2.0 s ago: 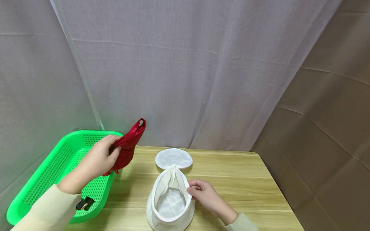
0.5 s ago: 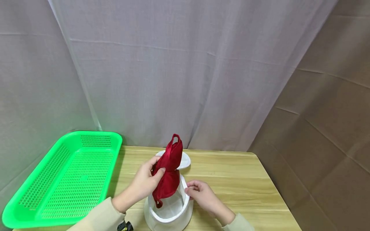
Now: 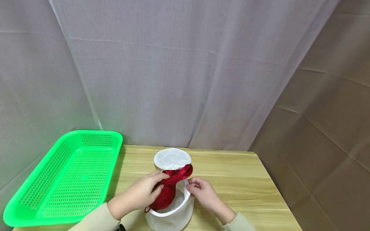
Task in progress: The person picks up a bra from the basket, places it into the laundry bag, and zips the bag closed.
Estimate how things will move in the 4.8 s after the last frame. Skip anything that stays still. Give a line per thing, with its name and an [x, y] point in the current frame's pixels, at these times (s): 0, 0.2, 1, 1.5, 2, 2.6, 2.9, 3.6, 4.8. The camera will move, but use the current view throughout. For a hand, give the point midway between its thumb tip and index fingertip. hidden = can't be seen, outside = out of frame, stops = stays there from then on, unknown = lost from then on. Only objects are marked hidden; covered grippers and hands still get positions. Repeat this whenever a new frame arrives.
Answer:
white mesh laundry bag: [172, 205] [172, 207] [169, 206] [169, 207] [166, 197] stops
left hand: [173, 182] [173, 189] [166, 175] [168, 178] [160, 171] [156, 169] [157, 170] [160, 166] [172, 183]
right hand: [192, 185] [192, 183] [193, 185] [193, 184] [198, 178] [200, 176] [198, 176] stops

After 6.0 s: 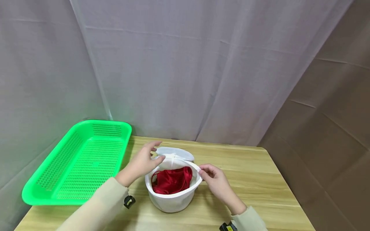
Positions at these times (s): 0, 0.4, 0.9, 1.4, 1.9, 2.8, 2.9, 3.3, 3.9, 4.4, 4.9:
left hand: [170, 149] [166, 145] [165, 148] [164, 150] [164, 148] [162, 147] [163, 147] [162, 147] [163, 147] [163, 152] [162, 161]
right hand: [204, 170] [204, 171] [205, 173] [205, 175] stops

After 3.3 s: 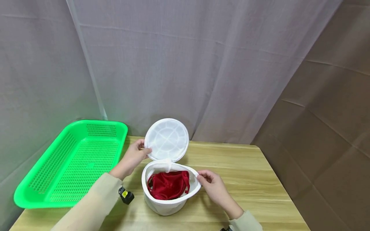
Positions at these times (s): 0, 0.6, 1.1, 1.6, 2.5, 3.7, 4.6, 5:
white mesh laundry bag: [169, 187] [169, 188] [168, 188] [168, 188] [169, 185] [170, 186] [171, 191] [172, 194]
left hand: [158, 146] [159, 147] [158, 152] [158, 160] [160, 158] [164, 163] [170, 163] [173, 165]
right hand: [202, 175] [203, 175] [203, 175] [202, 175] [202, 174] [202, 170] [192, 162] [190, 164]

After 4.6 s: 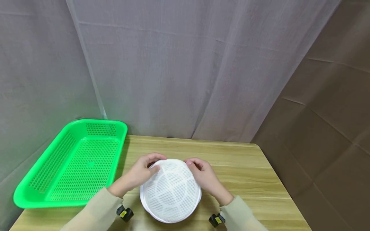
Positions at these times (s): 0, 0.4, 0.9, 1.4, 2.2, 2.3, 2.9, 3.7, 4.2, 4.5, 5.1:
white mesh laundry bag: [171, 191] [172, 194] [169, 196] [167, 196] [164, 197] [164, 197] [163, 198] [163, 197] [163, 197] [161, 196] [161, 195]
right hand: [192, 162] [190, 163] [189, 167] stops

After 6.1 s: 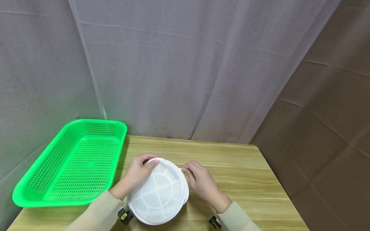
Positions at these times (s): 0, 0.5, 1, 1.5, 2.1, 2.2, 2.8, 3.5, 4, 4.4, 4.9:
white mesh laundry bag: [158, 191] [166, 194] [163, 198] [160, 198] [157, 194] [157, 194] [161, 198] [158, 198] [157, 197] stops
left hand: [166, 159] [175, 161] [174, 166] [171, 165] [165, 161] [165, 161] [174, 165] [171, 167] [168, 165] [165, 163] [164, 162]

